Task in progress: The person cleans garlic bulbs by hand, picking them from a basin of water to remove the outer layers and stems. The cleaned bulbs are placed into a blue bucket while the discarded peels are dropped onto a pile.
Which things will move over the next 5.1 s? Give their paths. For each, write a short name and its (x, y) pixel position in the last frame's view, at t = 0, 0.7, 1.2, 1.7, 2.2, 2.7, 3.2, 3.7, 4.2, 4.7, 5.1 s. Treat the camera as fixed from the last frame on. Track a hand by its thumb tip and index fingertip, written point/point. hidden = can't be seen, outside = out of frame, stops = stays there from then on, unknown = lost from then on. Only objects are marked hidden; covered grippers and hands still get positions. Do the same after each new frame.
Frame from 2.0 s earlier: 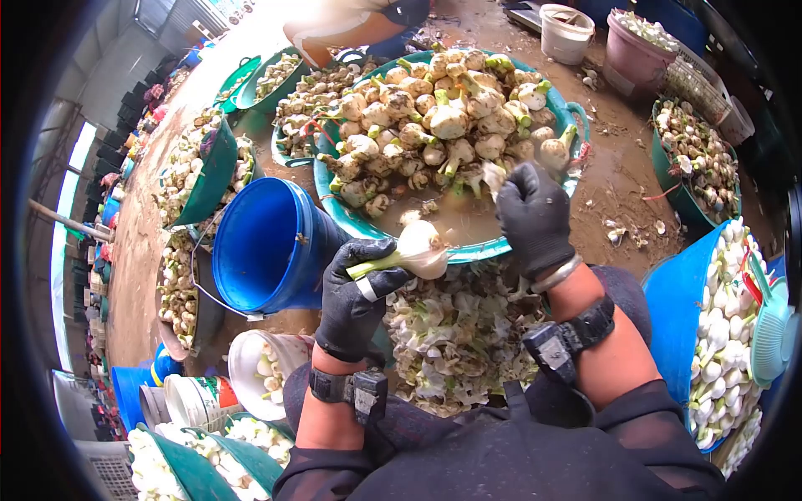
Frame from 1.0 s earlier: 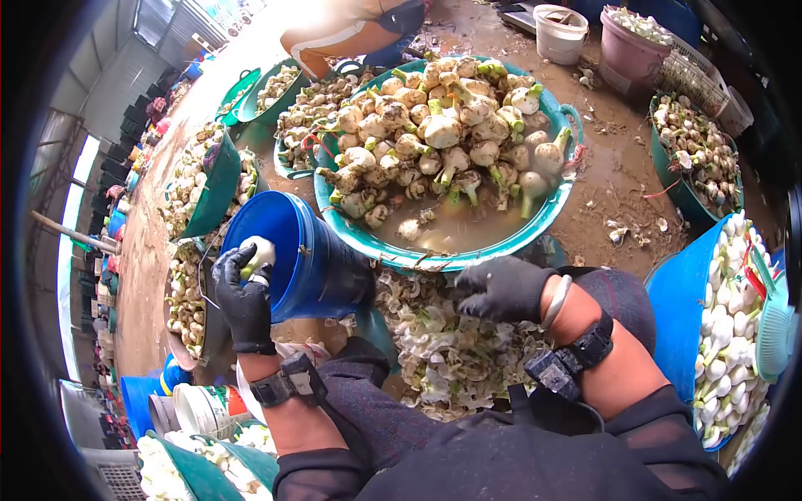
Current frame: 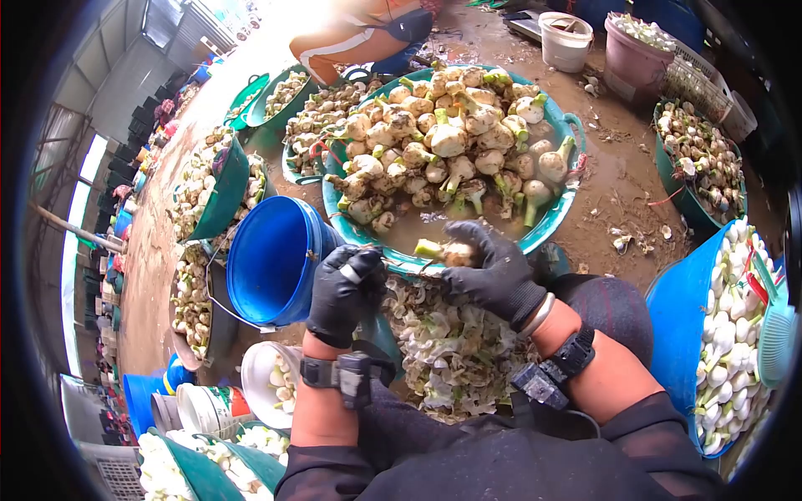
small garlic bulb: (456, 254) (437, 257) (444, 264) (443, 265) (439, 266) (358, 236) hidden hidden hidden hidden hidden
garlic bulb with green stem: (460, 169) (460, 169) (460, 169) (460, 169) (460, 169) (460, 169) (460, 169) (466, 197) (425, 247) (434, 254) (449, 269)
left hand: (374, 264)/(379, 254) (407, 255)/(413, 243) (419, 274)/(419, 262) (413, 274)/(416, 260) (411, 275)/(410, 245) (328, 252)/(329, 238) (449, 209)/(440, 185) (440, 211)/(440, 201) (396, 243)/(404, 240) (405, 254)/(415, 243) (422, 274)/(423, 265)
right hand: (445, 275)/(447, 232) (429, 284)/(437, 230) (457, 234)/(437, 249) (449, 243)/(434, 270) (420, 287)/(428, 251) (441, 318)/(437, 305) (518, 189)/(513, 184) (484, 229)/(494, 169) (427, 262)/(421, 222) (441, 240)/(429, 232) (455, 231)/(434, 263)

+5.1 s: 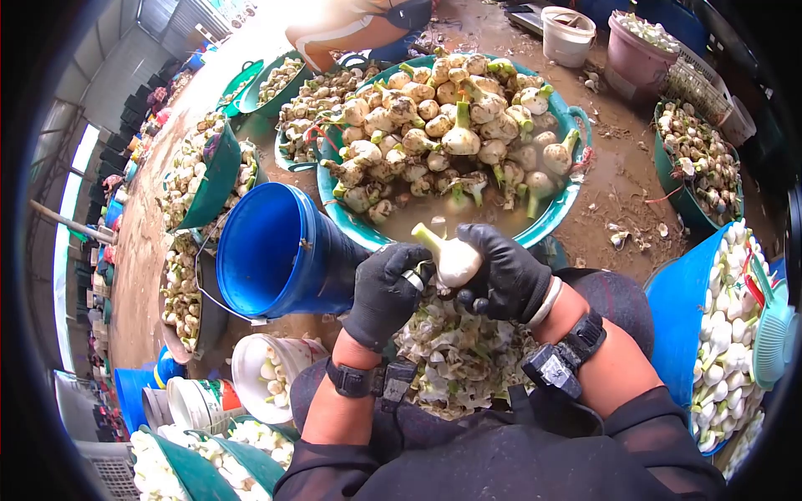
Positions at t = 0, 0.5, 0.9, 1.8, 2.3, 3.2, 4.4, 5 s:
garlic bulb with green stem: (456, 261) (459, 266) (452, 305) (401, 247) (269, 232) hidden hidden hidden
garlic bulb with green stem: (456, 200) (456, 200) (456, 200) (456, 200) (456, 200) (451, 241) (458, 264) (366, 228)
left hand: (425, 266)/(427, 256) (420, 267)/(419, 242) (418, 294)/(429, 271) (369, 246)/(382, 235) (264, 234)/(262, 222) (411, 227)/(424, 221) (419, 270)/(425, 245) (333, 231)/(348, 220)
right hand: (462, 221)/(439, 254) (465, 218)/(443, 252) (441, 256)/(427, 287) (453, 331)/(454, 308) (512, 181)/(508, 198) (443, 275)/(451, 209) (466, 235)/(442, 247) (482, 337)/(487, 323)

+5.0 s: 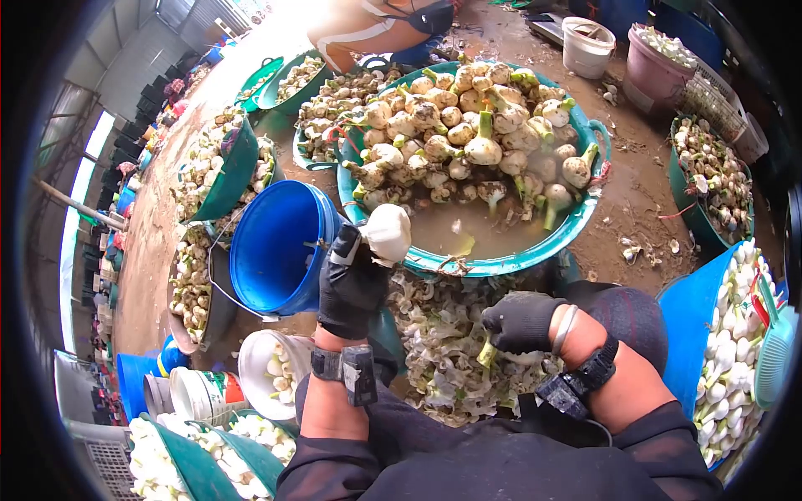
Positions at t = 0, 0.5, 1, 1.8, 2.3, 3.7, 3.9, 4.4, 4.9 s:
garlic bulb with green stem: (387, 232) (457, 235) (445, 230) (462, 237) (295, 235) hidden hidden hidden hidden
garlic bulb with short stem: (491, 192) (491, 192) (491, 192) (491, 192) (491, 192) (467, 248) (469, 247) (470, 297) (460, 280)
left hand: (354, 233)/(370, 223) (434, 247)/(438, 221) (438, 264)/(441, 234) (449, 263)/(457, 237) (275, 231)/(279, 219) (435, 251)/(442, 241) (434, 254)/(446, 243) (436, 269)/(441, 242) (430, 265)/(439, 263)
right hand: (496, 345)/(500, 332) (474, 266)/(469, 227) (529, 205)/(531, 223) (484, 256)/(487, 245) (496, 317)/(493, 306) (467, 266)/(463, 226) (469, 266)/(465, 226) (482, 268)/(458, 280) (475, 260)/(476, 257)

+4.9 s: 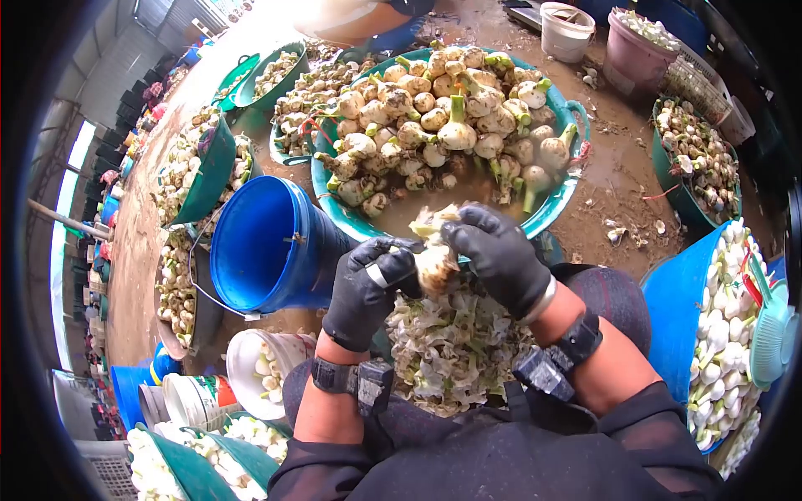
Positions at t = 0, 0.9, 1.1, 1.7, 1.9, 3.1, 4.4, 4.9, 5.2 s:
garlic bulb with short stem: (435, 267) (449, 237) (442, 242) (441, 271) (440, 272) (425, 268) (443, 231) (388, 213) (264, 205)
left hand: (401, 252)/(411, 250) (407, 243)/(416, 221) (409, 243)/(419, 223) (407, 266)/(414, 237) (413, 261)/(421, 246) (397, 249)/(406, 245) (445, 271)/(454, 259) (365, 232)/(368, 208) (265, 228)/(251, 208)
right hand: (447, 245)/(449, 242) (444, 261)/(442, 215) (438, 267)/(438, 217) (450, 244)/(427, 254) (446, 242)/(430, 247) (449, 276)/(456, 269) (465, 231)/(470, 228) (485, 310)/(481, 308) (493, 258)/(482, 224)

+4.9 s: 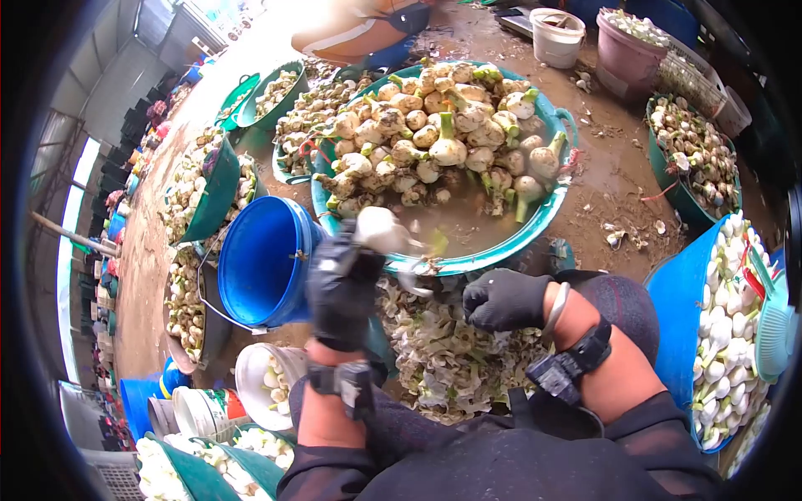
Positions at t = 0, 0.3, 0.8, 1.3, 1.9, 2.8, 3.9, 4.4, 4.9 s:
garlic bulb with short stem: (380, 230) (266, 225) (376, 268) hidden hidden hidden hidden hidden hidden
garlic bulb with thick stem: (528, 189) (528, 189) (528, 189) (528, 189) (504, 190) (456, 236) (454, 244) (449, 255) (437, 265)
left hand: (358, 249)/(361, 226) (266, 247)/(253, 229) (339, 262)/(344, 252) (495, 218)/(479, 212) (488, 211)/(486, 208) (422, 228)/(421, 216) (415, 239)/(420, 229) (410, 245)/(417, 234) (404, 256)/(413, 245)
right hand: (476, 319)/(473, 317) (479, 269)/(468, 237) (472, 349)/(460, 347) (505, 304)/(496, 291) (520, 239)/(519, 203) (447, 257)/(451, 217) (442, 263)/(454, 223) (455, 244)/(437, 243) (435, 253)/(429, 245)

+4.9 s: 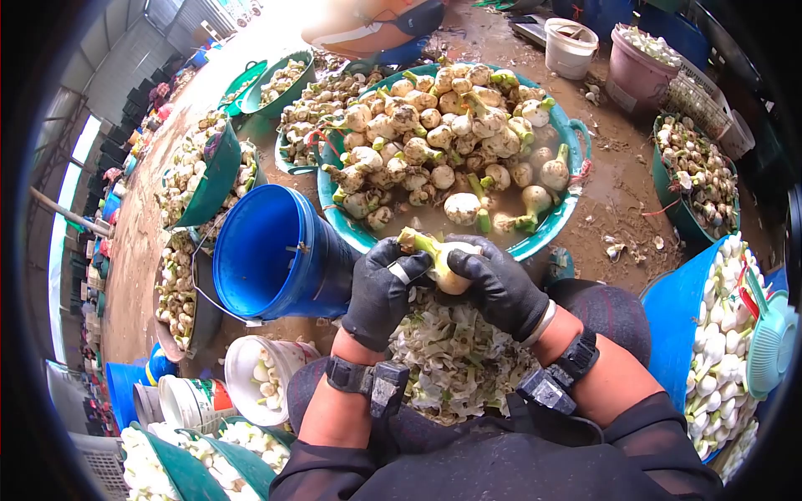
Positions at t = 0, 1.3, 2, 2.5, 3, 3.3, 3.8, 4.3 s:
garlic bulb with thick stem: (454, 267) (422, 274) (435, 296) (394, 267) (379, 244) (264, 219) hidden hidden
large garlic bulb with green stem: (461, 208) (461, 208) (461, 208) (461, 208) (461, 208) (461, 208) (467, 207) (486, 251)
left hand: (419, 256)/(428, 245) (390, 266)/(392, 244) (431, 284)/(428, 265) (365, 254)/(368, 258) (354, 256)/(361, 247) (263, 247)/(281, 234) (471, 198)/(463, 209) (456, 261)/(451, 239)
right hand: (454, 255)/(445, 247) (444, 281)/(451, 262) (446, 295)/(452, 282) (429, 308)/(444, 287) (472, 259)/(478, 257) (457, 312)/(460, 291) (531, 218)/(528, 209) (486, 237)/(477, 228)

